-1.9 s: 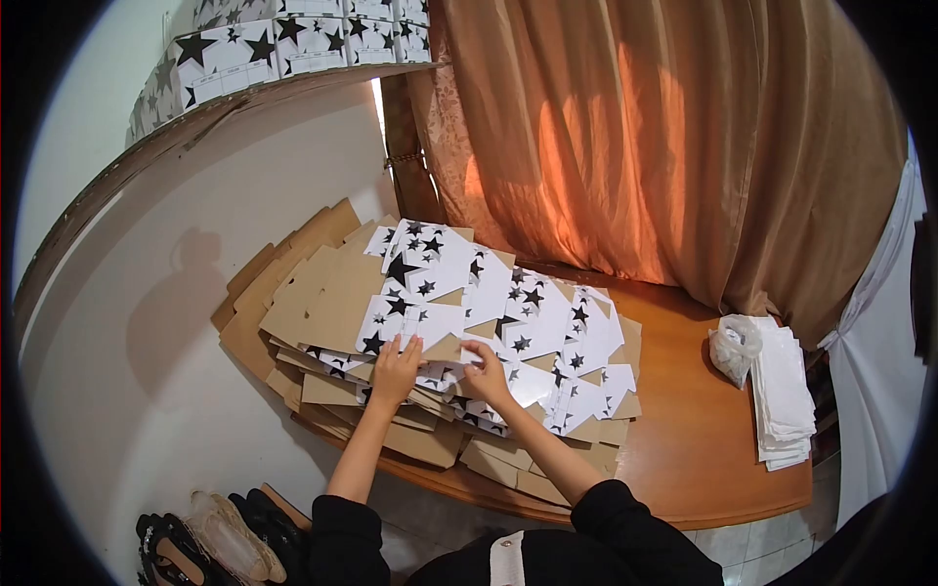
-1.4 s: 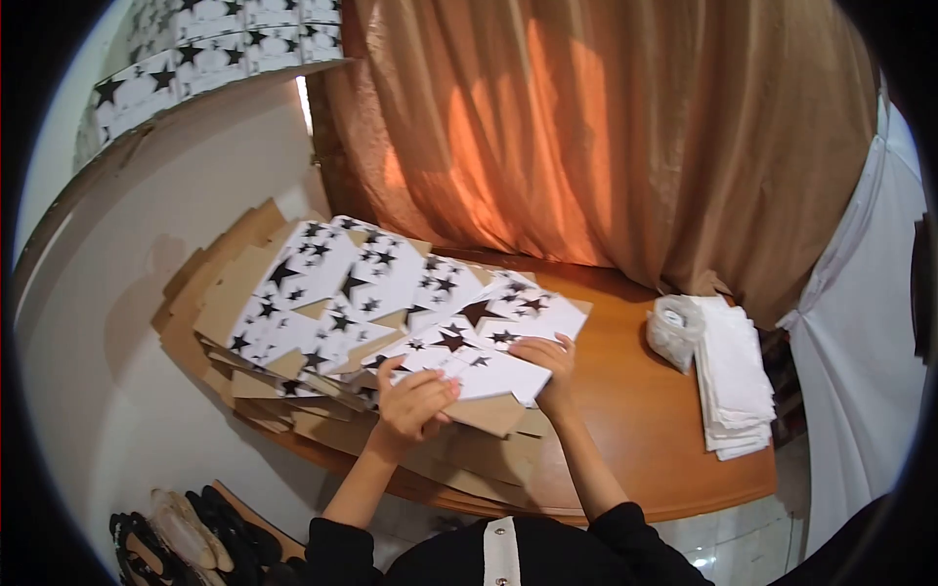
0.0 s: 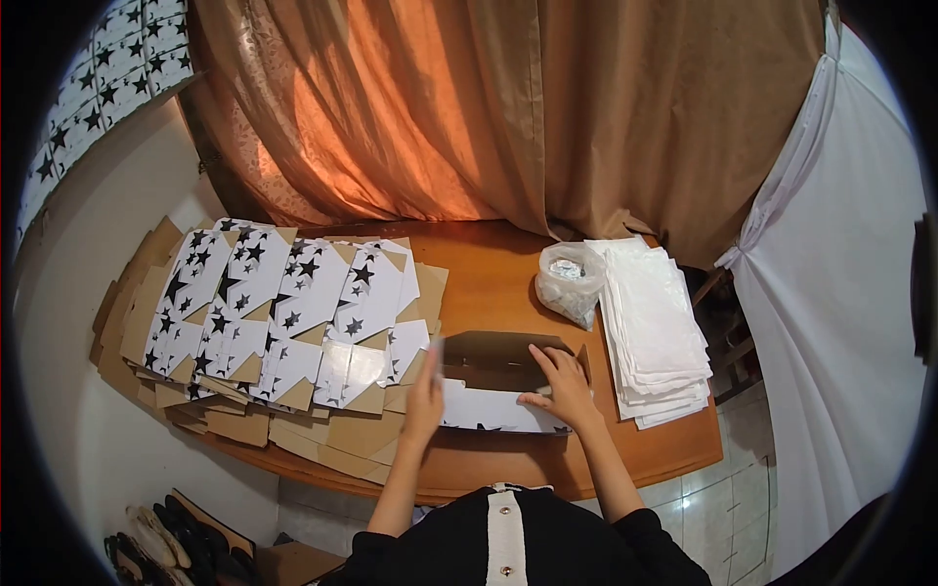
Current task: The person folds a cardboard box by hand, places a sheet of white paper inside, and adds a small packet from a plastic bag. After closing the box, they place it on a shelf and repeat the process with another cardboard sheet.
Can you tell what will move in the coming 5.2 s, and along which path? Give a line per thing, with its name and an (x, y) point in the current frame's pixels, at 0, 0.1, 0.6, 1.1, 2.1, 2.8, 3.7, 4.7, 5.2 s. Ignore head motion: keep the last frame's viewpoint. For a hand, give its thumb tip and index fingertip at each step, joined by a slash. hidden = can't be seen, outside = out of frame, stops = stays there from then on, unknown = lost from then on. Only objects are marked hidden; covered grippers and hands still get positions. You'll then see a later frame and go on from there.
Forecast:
star-patterned cardboard box: (506, 387) (509, 385) (512, 378) (519, 390) (530, 394) (521, 379) (510, 369) (509, 367) (506, 358)
white paper sheet: (651, 315) (651, 315) (651, 315) (651, 315) (651, 315) (651, 315) (653, 314) (637, 352) (520, 377)
left hand: (437, 374)/(435, 354) (441, 383)/(443, 352) (454, 392)/(466, 358) (482, 372)/(469, 358) (506, 379)/(486, 347) (461, 392)/(434, 355) (467, 435)/(442, 420) (510, 438)/(512, 427) (496, 447)/(501, 429)
right hand: (521, 401)/(530, 357) (521, 399)/(535, 346) (544, 369)/(550, 336) (579, 378)/(574, 362) (576, 378)/(604, 356) (602, 393)/(609, 381) (642, 363)/(645, 360) (633, 379)/(632, 387) (487, 436)/(492, 442)

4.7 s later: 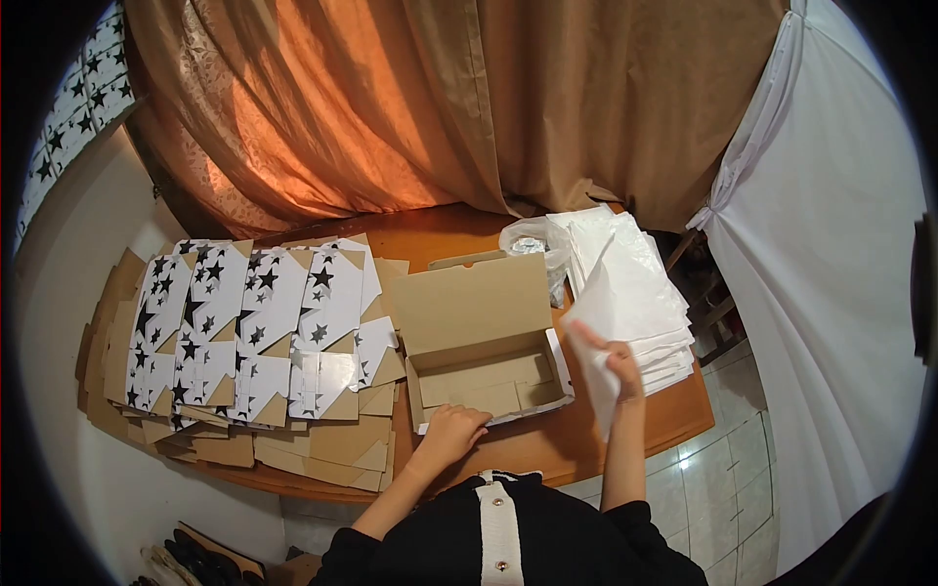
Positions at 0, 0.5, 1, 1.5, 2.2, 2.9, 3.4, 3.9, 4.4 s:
star-patterned cardboard box: (481, 355) (462, 347) (465, 345) (473, 347) stops
white paper sheet: (610, 330) (485, 367) (486, 379) (487, 393) stops
left hand: (486, 432)/(487, 420) (475, 442)/(477, 423) (465, 439)/(465, 420) (425, 401)/(425, 396) (468, 415)/(475, 387) (442, 404)/(459, 384) (443, 408)/(468, 389) (440, 416)/(459, 388) (451, 415)/(465, 376)
right hand: (607, 361)/(607, 368) (462, 434)/(468, 438) (491, 403)/(481, 397) (486, 400)/(472, 392) (505, 399)/(488, 391) (506, 379)/(485, 358) (528, 384)/(499, 370) (510, 397)/(495, 385) (522, 389)/(498, 374)

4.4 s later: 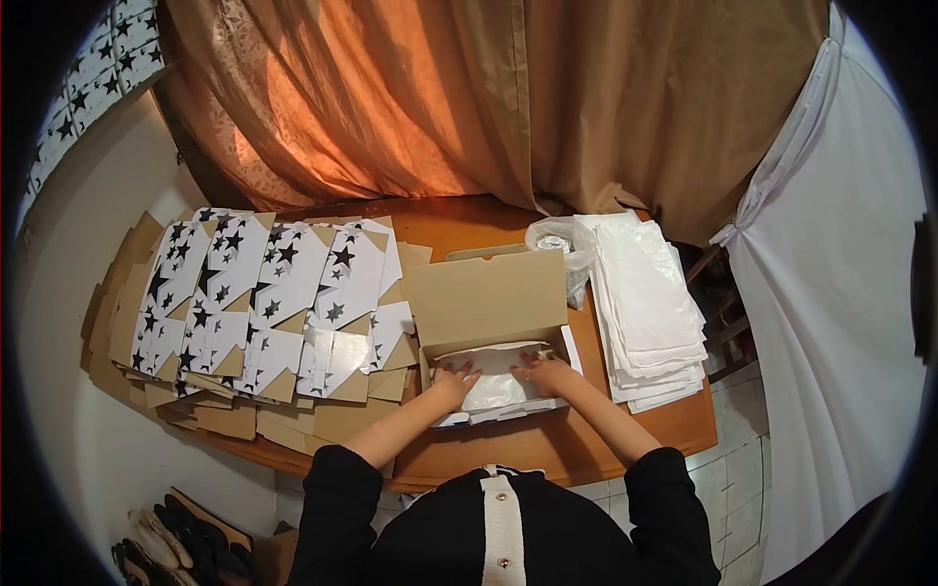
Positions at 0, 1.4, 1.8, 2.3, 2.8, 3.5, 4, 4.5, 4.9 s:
white paper sheet: (495, 384) (497, 398) (493, 400) (496, 402) stops
small packet: hidden hidden hidden hidden hidden hidden hidden (539, 359) (522, 386)
left hand: (460, 406)/(478, 369) (467, 413)/(469, 412) (466, 391)/(461, 387) (484, 417)/(477, 413) (491, 425)/(479, 428) (485, 435)/(484, 410) (487, 435)/(484, 411) (483, 428)/(485, 408) (453, 387)/(449, 366)
right hand: (534, 388)/(512, 370) (517, 423)/(513, 416) (525, 414)/(523, 395) (515, 387)/(511, 376) (522, 415)/(499, 398) (576, 228)/(568, 229) (567, 236)/(561, 233) (546, 363)/(554, 349) (590, 400)/(596, 382)

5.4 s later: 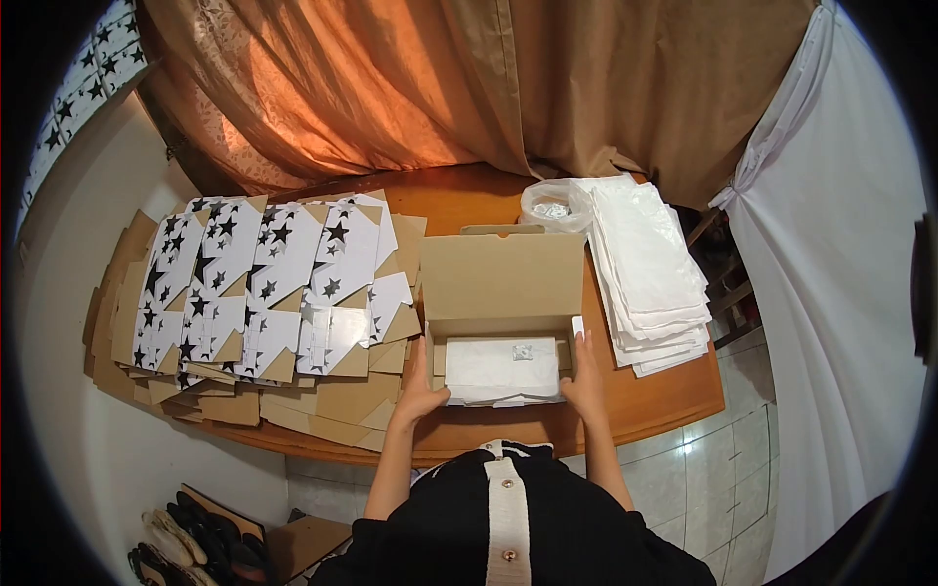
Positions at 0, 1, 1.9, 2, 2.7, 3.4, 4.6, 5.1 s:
star-patterned cardboard box: (501, 327) (507, 320) (505, 352) (504, 352) (505, 350) (511, 328) (188, 179) hidden
left hand: (446, 388)/(419, 337) (452, 307)/(424, 291) (484, 398)/(479, 353) (484, 397)/(479, 352) (491, 400)/(494, 360) (481, 355)/(479, 323) (235, 318)/(165, 269) unknown
right hand: (569, 377)/(582, 332) (559, 351)/(583, 326) (531, 397)/(535, 364) (532, 396)/(534, 364) (521, 401)/(528, 367) (516, 409)/(516, 372) (268, 296)/(272, 182) unknown

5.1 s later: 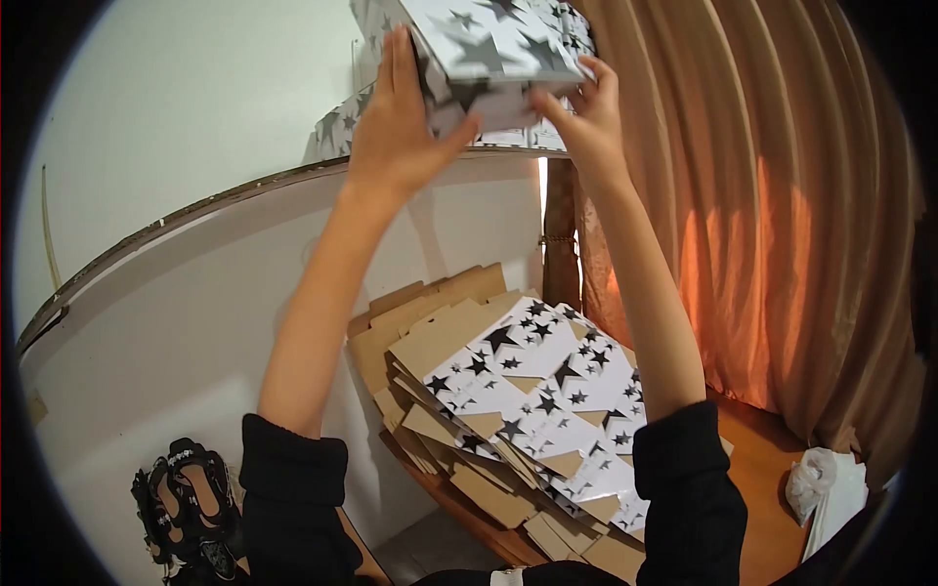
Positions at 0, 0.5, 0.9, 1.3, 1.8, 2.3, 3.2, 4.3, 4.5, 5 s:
star-patterned cardboard box: (476, 56) (405, 44) (395, 80) (406, 109) hidden hidden hidden hidden hidden hidden
star-patterned cardboard box: (564, 403) (564, 403) (564, 403) (564, 403) (575, 395) (596, 412) (754, 555) stops
left hand: (478, 122)/(396, 33) (407, 40)/(366, 26) (412, 83)/(397, 46) (516, 370)/(507, 325) (538, 466)/(537, 424) (506, 454)/(515, 412) (704, 584)/(744, 541) (735, 517)/(746, 491) (737, 521)/(746, 494) (741, 551)/(755, 529)
right hand: (532, 99)/(573, 61) (423, 60)/(452, 43) (415, 105)/(445, 78) (530, 372)/(538, 320) (568, 441)/(595, 427) (618, 452)/(621, 446) (720, 573)/(725, 568) (765, 563)/(780, 546) (777, 553)/(785, 540) (764, 566)/(786, 541)

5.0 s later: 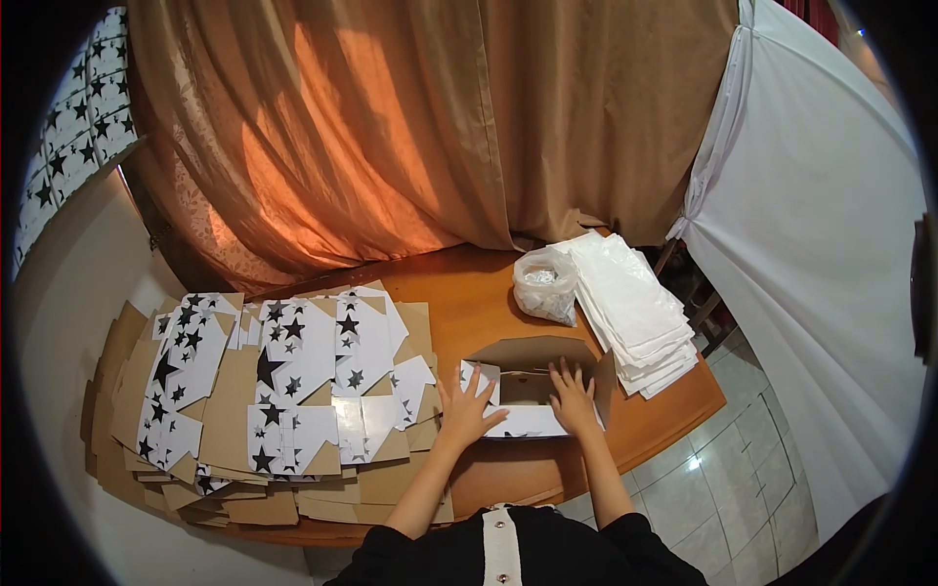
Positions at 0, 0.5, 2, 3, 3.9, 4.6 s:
star-patterned cardboard box: (528, 393) (544, 392) (527, 392) (544, 369) (553, 361) (554, 354)
white paper sheet: (629, 300) (629, 300) (629, 300) (630, 298) (643, 289) (553, 379)
left hand: (498, 410)/(493, 383) (504, 386)/(486, 356) (467, 364)/(457, 362) (529, 449)/(511, 446) (519, 432)/(485, 401) (535, 401)/(532, 384)
right hand: (551, 399)/(553, 365) (617, 370)/(634, 356) (591, 377)/(601, 369) (633, 343)/(634, 333) (658, 312)/(649, 310) (540, 429)/(531, 424)

